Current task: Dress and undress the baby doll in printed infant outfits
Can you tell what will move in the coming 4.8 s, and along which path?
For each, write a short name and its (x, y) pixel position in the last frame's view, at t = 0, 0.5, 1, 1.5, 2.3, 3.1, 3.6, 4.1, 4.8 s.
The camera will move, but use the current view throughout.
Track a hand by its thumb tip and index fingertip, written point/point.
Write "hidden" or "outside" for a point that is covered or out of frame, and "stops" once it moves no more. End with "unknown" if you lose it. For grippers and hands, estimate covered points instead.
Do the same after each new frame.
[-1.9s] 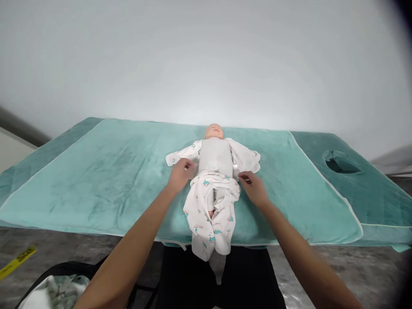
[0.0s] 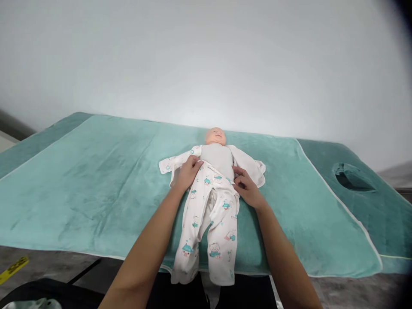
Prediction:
white printed baby pants: (209, 219) (213, 209) (212, 216) (212, 210) (214, 216) (213, 211) (213, 210) (212, 208) (216, 210)
left hand: (201, 163)/(199, 165) (199, 155)/(196, 158) (198, 175)/(199, 174) (198, 173)/(193, 172) (197, 168)/(198, 168) (195, 151)/(195, 153) (193, 164)/(196, 162) (198, 167)/(196, 168) (199, 174)/(198, 166)
right hand: (233, 186)/(238, 189) (231, 157)/(236, 164) (232, 171)/(232, 172) (228, 170)/(232, 162) (232, 165)/(230, 164) (228, 150)/(228, 155) (231, 158)/(230, 163) (231, 170)/(226, 166) (231, 168)/(229, 164)

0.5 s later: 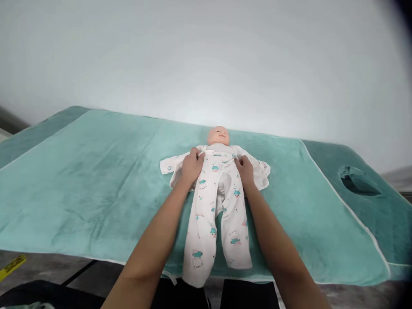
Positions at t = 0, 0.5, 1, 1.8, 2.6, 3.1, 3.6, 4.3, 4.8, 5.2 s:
white printed baby pants: (216, 211) (215, 219) (215, 213) (218, 219) (216, 213) (215, 212) (215, 211) (220, 213) (217, 210) (217, 209)
baby doll: (218, 175) (218, 175) (218, 175) (218, 175) (218, 175) (218, 175) (218, 175) (217, 171) (216, 168) (216, 167)
left hand: (202, 155)/(199, 158) (202, 176)/(202, 174) (201, 173)/(196, 172) (200, 168)/(201, 168) (198, 150)/(198, 152) (196, 164)/(199, 162) (201, 168)/(198, 168) (202, 174)/(201, 166) (201, 165)/(196, 163) (200, 162)/(200, 157)
right hand: (235, 158)/(241, 165) (236, 173)/(236, 172) (233, 171)/(237, 163) (237, 166)/(235, 165) (233, 150)/(232, 155) (235, 158)/(234, 164) (235, 171)/(230, 167) (236, 169)/(233, 165) (233, 163)/(237, 164) (233, 164)/(231, 160)

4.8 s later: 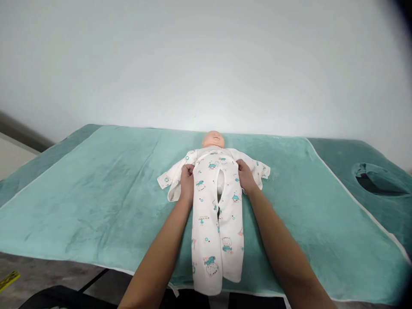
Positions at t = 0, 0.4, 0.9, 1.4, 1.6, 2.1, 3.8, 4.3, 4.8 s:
right hand: (231, 168)/(236, 169) (232, 168)/(230, 165) (229, 167)/(229, 167) (232, 165)/(232, 166) (238, 163)/(237, 160) (228, 157)/(227, 156) (228, 171)/(225, 164) (232, 175)/(228, 165) (230, 169)/(228, 167)

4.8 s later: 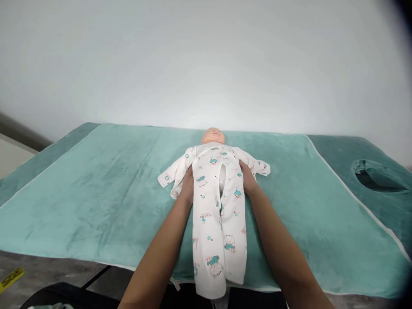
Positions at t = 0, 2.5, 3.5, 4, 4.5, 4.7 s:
white printed baby pants: (218, 216) (223, 217) (222, 231) stops
white printed baby shirt: (214, 164) (214, 164) (215, 171) (215, 174) (213, 177) (216, 178)
baby doll: (217, 171) (219, 179) (218, 183) stops
left hand: (205, 166)/(206, 163) (198, 197)/(203, 197) (176, 187)/(167, 182) (170, 191)/(171, 187) (165, 185)/(165, 185) (206, 196)/(207, 193)

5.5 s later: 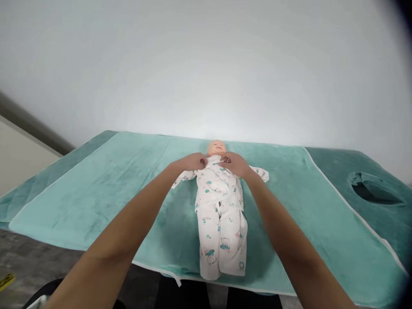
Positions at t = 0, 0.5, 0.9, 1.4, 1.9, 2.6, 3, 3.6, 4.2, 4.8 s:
left hand: (203, 169)/(206, 169) (204, 161)/(206, 157) (203, 161)/(201, 159) (217, 158)/(216, 159) (216, 196)/(216, 188) (204, 174)/(205, 177) (217, 157)/(219, 162) (218, 152)/(218, 156) (221, 151)/(221, 152) (222, 154)/(223, 152)
right hand: (220, 164)/(221, 162) (228, 156)/(229, 158) (231, 163)/(241, 169) (231, 157)/(229, 158) (236, 179)/(229, 180) (220, 161)/(223, 164) (220, 160)/(223, 164) (223, 153)/(223, 156) (221, 155)/(221, 157) (220, 157)/(224, 157)

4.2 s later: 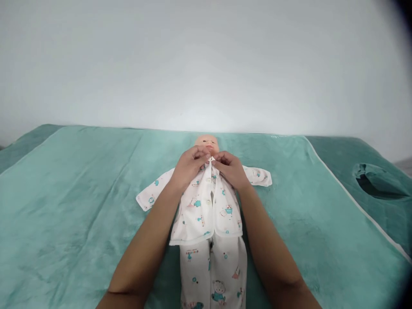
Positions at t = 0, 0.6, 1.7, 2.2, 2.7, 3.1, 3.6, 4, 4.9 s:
left hand: (212, 156)/(211, 156) (213, 160)/(214, 155) (209, 163)/(213, 156) (210, 164)/(211, 161) (212, 161)/(214, 156) (210, 160)/(210, 155) (209, 161)/(210, 154) (209, 160)/(210, 154) (206, 184)/(204, 186)
right hand: (212, 161)/(212, 162) (211, 165)/(216, 162) (211, 161)/(215, 160) (211, 160)/(216, 161) (210, 160)/(213, 160) (208, 166)/(212, 158) (209, 161)/(211, 160) (209, 163)/(210, 160) (217, 186)/(226, 192)

